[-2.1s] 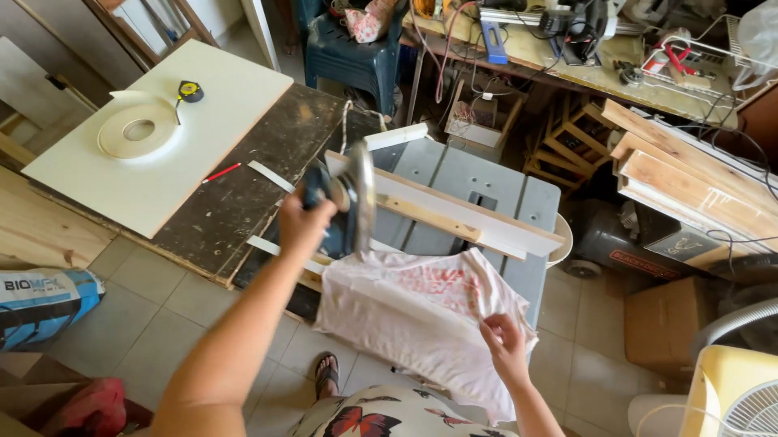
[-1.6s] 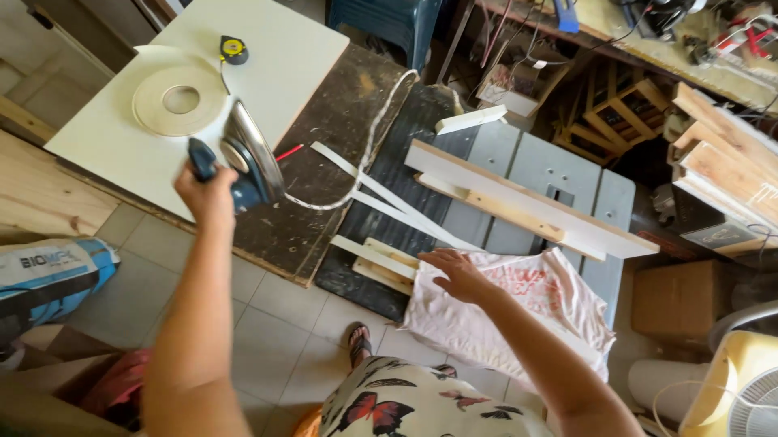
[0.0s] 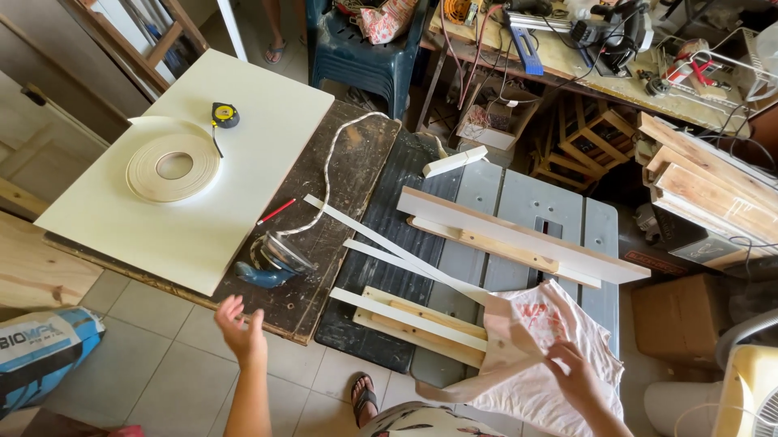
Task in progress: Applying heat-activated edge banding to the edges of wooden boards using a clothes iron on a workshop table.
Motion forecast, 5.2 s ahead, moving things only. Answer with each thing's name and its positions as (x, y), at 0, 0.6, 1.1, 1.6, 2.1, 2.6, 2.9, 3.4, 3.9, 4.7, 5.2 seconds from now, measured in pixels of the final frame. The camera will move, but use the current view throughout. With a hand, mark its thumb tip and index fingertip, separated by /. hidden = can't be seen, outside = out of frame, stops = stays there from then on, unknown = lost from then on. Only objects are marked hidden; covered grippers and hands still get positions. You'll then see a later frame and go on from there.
pale pink cloth: (541, 352) (712, 415) (729, 431) (438, 323) (352, 227) (368, 234) stops
left hand: (260, 312)/(235, 298) (401, 399)/(399, 405) outside/(573, 390) (484, 297)/(503, 295) (389, 285)/(402, 257) (408, 326)/(416, 314) (401, 321)/(407, 309) (427, 346)/(431, 329) (509, 379)/(510, 378) (766, 293)/(712, 260) (758, 240)/(749, 238)
right hand: (546, 359)/(544, 357) outside outside (521, 363)/(523, 347) (500, 360)/(503, 342) (540, 370)/(543, 357) (584, 388)/(588, 372) (603, 385)/(603, 388) outside outside outside

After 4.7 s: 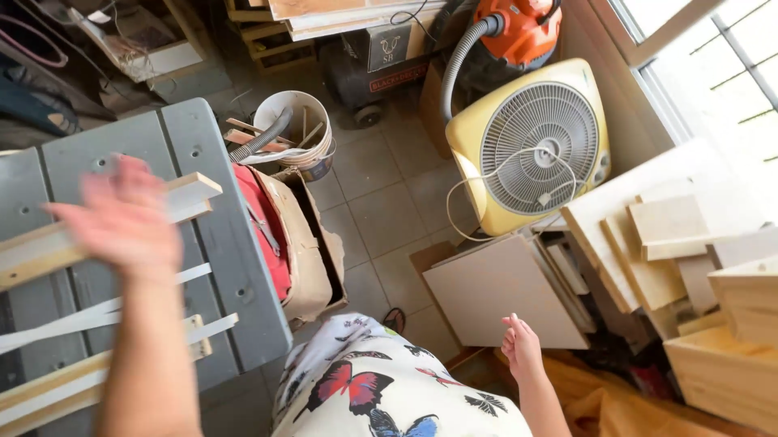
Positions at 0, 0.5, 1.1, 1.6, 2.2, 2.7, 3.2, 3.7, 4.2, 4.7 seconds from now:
small yellowish wooden block: hidden hidden outside outside outside outside (214, 27) (243, 156) (243, 264) outside
left hand: (69, 214)/(90, 177) (169, 95)/(185, 89) (270, 134)/(270, 142) unknown
right hand: (510, 312)/(501, 320) (469, 197)/(465, 208) outside outside outside outside (229, 86)/(230, 107) (291, 165)/(257, 192) (181, 186)/(180, 182) outside

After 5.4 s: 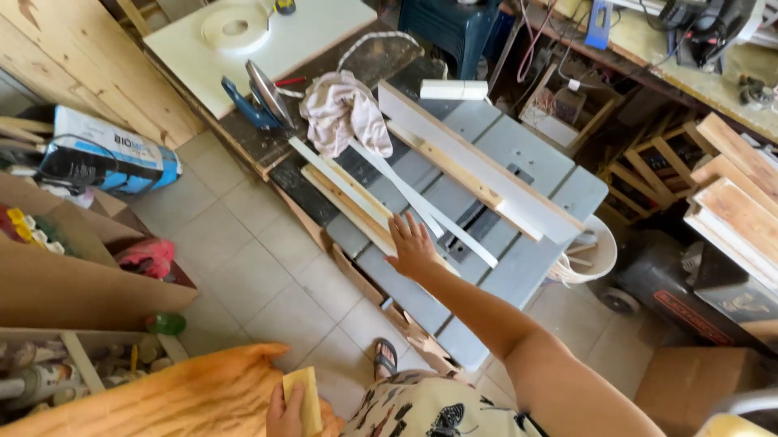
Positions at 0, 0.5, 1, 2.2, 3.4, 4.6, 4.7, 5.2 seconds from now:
small yellowish wooden block: (303, 399) (315, 271) (354, 187) (430, 246) (496, 295) (381, 198) (386, 203) (319, 150)
left hand: (297, 382)/(301, 387) (323, 279)/(320, 268) (364, 196)/(354, 173) (441, 247)/(427, 229) (505, 307)/(496, 278) (393, 204)/(376, 188) (399, 210)/(380, 202) (331, 150)/(312, 146)
right hand: (383, 258)/(390, 218) (420, 284)/(439, 246) (464, 304)/(492, 298) (469, 314)/(476, 296) (472, 318)/(476, 306) (470, 308)/(475, 294) stops

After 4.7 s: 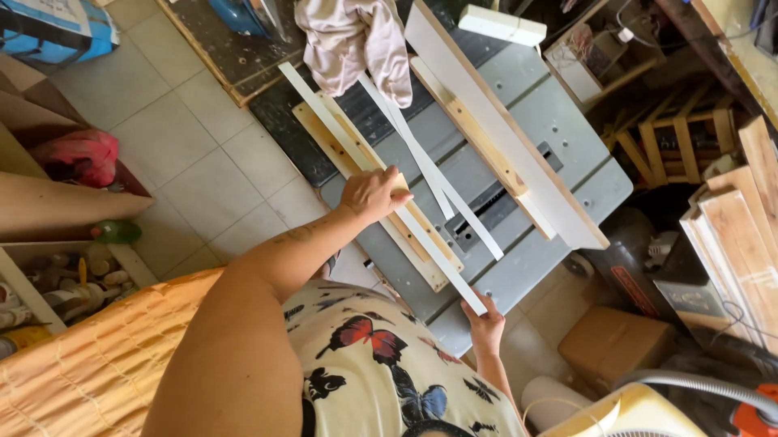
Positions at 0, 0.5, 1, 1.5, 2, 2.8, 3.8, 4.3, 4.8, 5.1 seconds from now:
small yellowish wooden block: (396, 182) (318, 91) (336, 111) (313, 80) (325, 97) (287, 52) (283, 57) (399, 177) (467, 266) (489, 289)
left hand: (412, 195)/(389, 178) (335, 96)/(308, 81) (352, 113)/(329, 117) (330, 85)/(304, 85) (344, 101)/(317, 84) (307, 53)/(276, 42) (300, 58)/(269, 60) (414, 183)/(400, 156) (473, 276)/(461, 253) (498, 298)/(485, 277)

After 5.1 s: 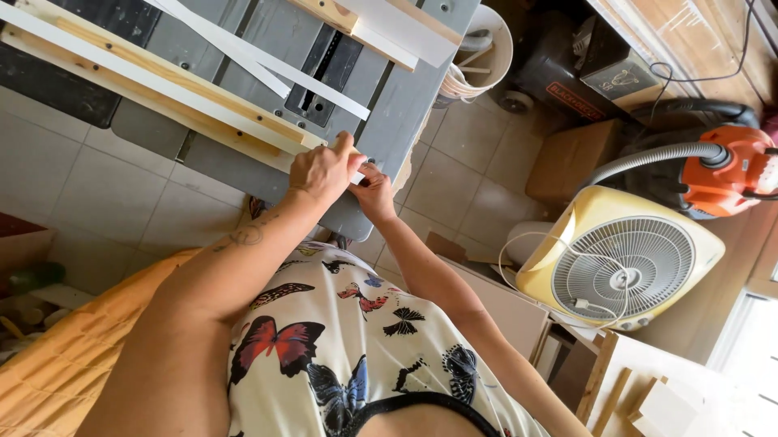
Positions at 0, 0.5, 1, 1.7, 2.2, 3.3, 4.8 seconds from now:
small yellowish wooden block: (351, 153) (355, 154) (357, 157) (360, 156) (338, 144) (110, 33) (44, 8)
left hand: (363, 157)/(343, 141) (369, 161)/(349, 142) (369, 164)/(351, 143) (369, 166)/(354, 145) (349, 152)/(332, 137) (128, 36)/(106, 21) (65, 17)/(36, 8)
right hand: (337, 181)/(344, 163) (339, 180)/(344, 165) (339, 177)/(343, 169) (345, 176)/(349, 165) (345, 173)/(352, 158) (341, 156)/(345, 150) (342, 167)/(346, 156)

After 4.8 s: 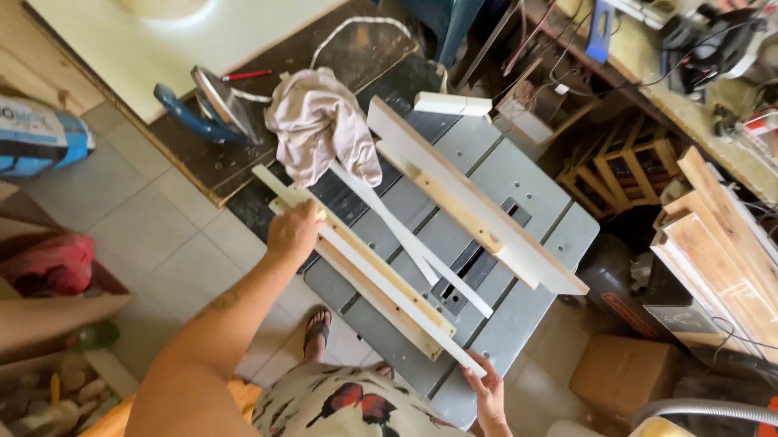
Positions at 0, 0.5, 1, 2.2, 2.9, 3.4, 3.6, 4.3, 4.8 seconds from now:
small yellowish wooden block: (316, 212) (285, 172) (256, 159) (283, 179) (443, 319) (477, 350) (490, 360) (497, 370) (479, 349)
left hand: (324, 219)/(311, 212) (291, 178)/(276, 162) (263, 162)/(243, 155) (291, 186)/(274, 178) (449, 324)/(442, 306) (483, 356)/(475, 337) (498, 368)/(489, 346) (503, 379)/(495, 354) (488, 356)/(477, 337)

